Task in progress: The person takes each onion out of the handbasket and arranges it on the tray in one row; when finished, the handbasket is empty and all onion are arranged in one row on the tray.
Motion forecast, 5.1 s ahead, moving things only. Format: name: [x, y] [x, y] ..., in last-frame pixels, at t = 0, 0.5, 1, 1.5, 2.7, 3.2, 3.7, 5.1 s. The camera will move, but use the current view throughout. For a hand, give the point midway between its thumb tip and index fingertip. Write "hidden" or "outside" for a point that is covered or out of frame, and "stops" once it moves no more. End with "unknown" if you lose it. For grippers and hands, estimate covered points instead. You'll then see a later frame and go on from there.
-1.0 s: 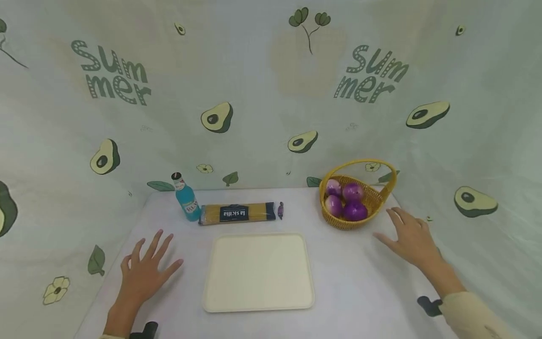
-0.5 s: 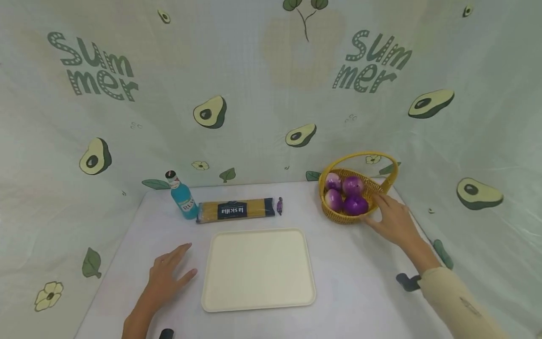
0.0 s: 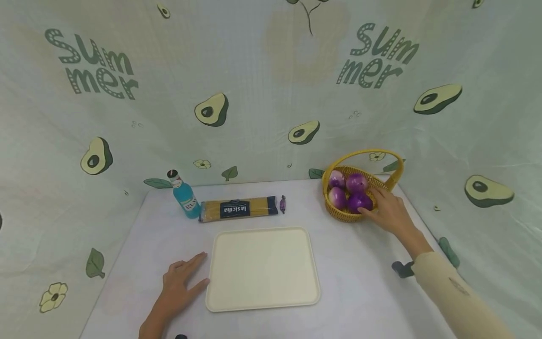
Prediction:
dark purple onion: [360, 203] [360, 203] [359, 202] [359, 203] [359, 200] [360, 197] [360, 196] [348, 202]
right hand: [370, 200] [366, 198] [366, 197] [363, 199] [362, 197] [362, 193] [363, 193] [353, 202]

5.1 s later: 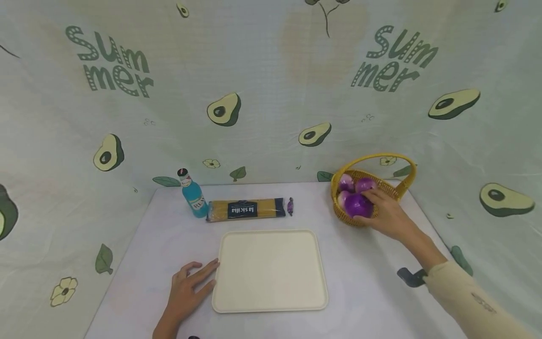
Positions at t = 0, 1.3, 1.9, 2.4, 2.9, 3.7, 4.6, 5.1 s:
dark purple onion: [359, 206] [336, 215] [323, 220] [314, 222] [308, 223] [299, 228] [284, 232] [277, 235]
right hand: [364, 206] [341, 217] [327, 222] [317, 224] [310, 226] [300, 231] [285, 235] [278, 237]

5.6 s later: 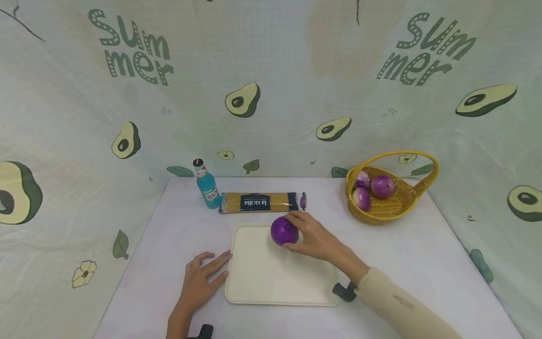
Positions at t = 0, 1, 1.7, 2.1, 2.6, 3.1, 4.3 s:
dark purple onion: [285, 232] [268, 233] [262, 232] [255, 232] [251, 233] [248, 235] [241, 229]
right hand: [286, 235] [268, 235] [261, 235] [254, 234] [250, 235] [247, 237] [242, 230]

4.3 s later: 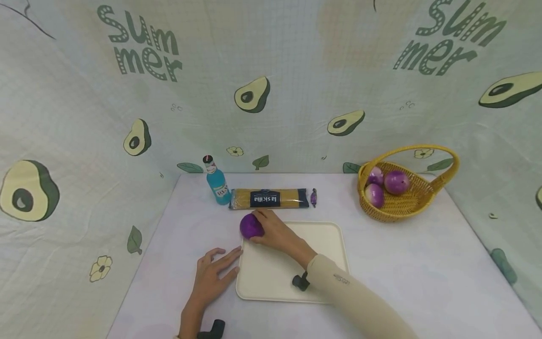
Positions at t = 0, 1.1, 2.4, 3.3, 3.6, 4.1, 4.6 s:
right hand: [252, 227] [293, 218] [341, 204] [372, 197] [376, 194] [381, 193] [383, 193]

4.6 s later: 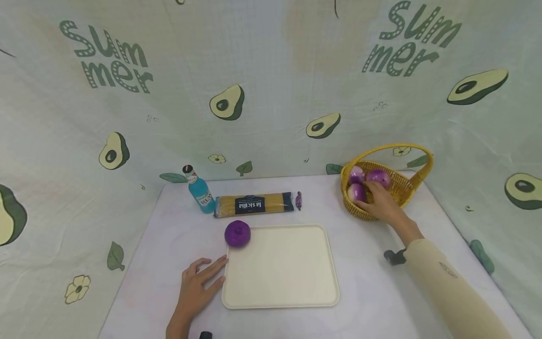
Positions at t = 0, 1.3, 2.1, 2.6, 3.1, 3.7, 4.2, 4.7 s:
purple and white onion: [357, 193] [362, 193] [365, 193] [364, 194] [359, 197] [355, 201] [350, 204] [344, 207]
right hand: [364, 192] [367, 193] [371, 192] [370, 194] [365, 199] [361, 203] [355, 208] [349, 211]

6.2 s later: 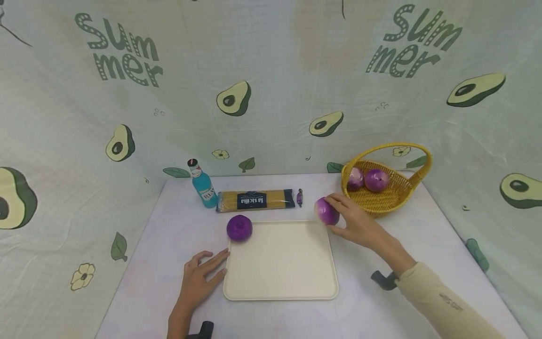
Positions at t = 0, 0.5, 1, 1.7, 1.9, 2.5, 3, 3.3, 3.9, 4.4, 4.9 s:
purple and white onion: [327, 211] [322, 214] [315, 216] [308, 220] [306, 221] [299, 223] [294, 224] [291, 225] [288, 226] [282, 226] [277, 227]
right hand: [329, 216] [324, 219] [317, 221] [308, 226] [307, 227] [300, 229] [295, 230] [293, 231] [288, 232] [282, 232] [277, 233]

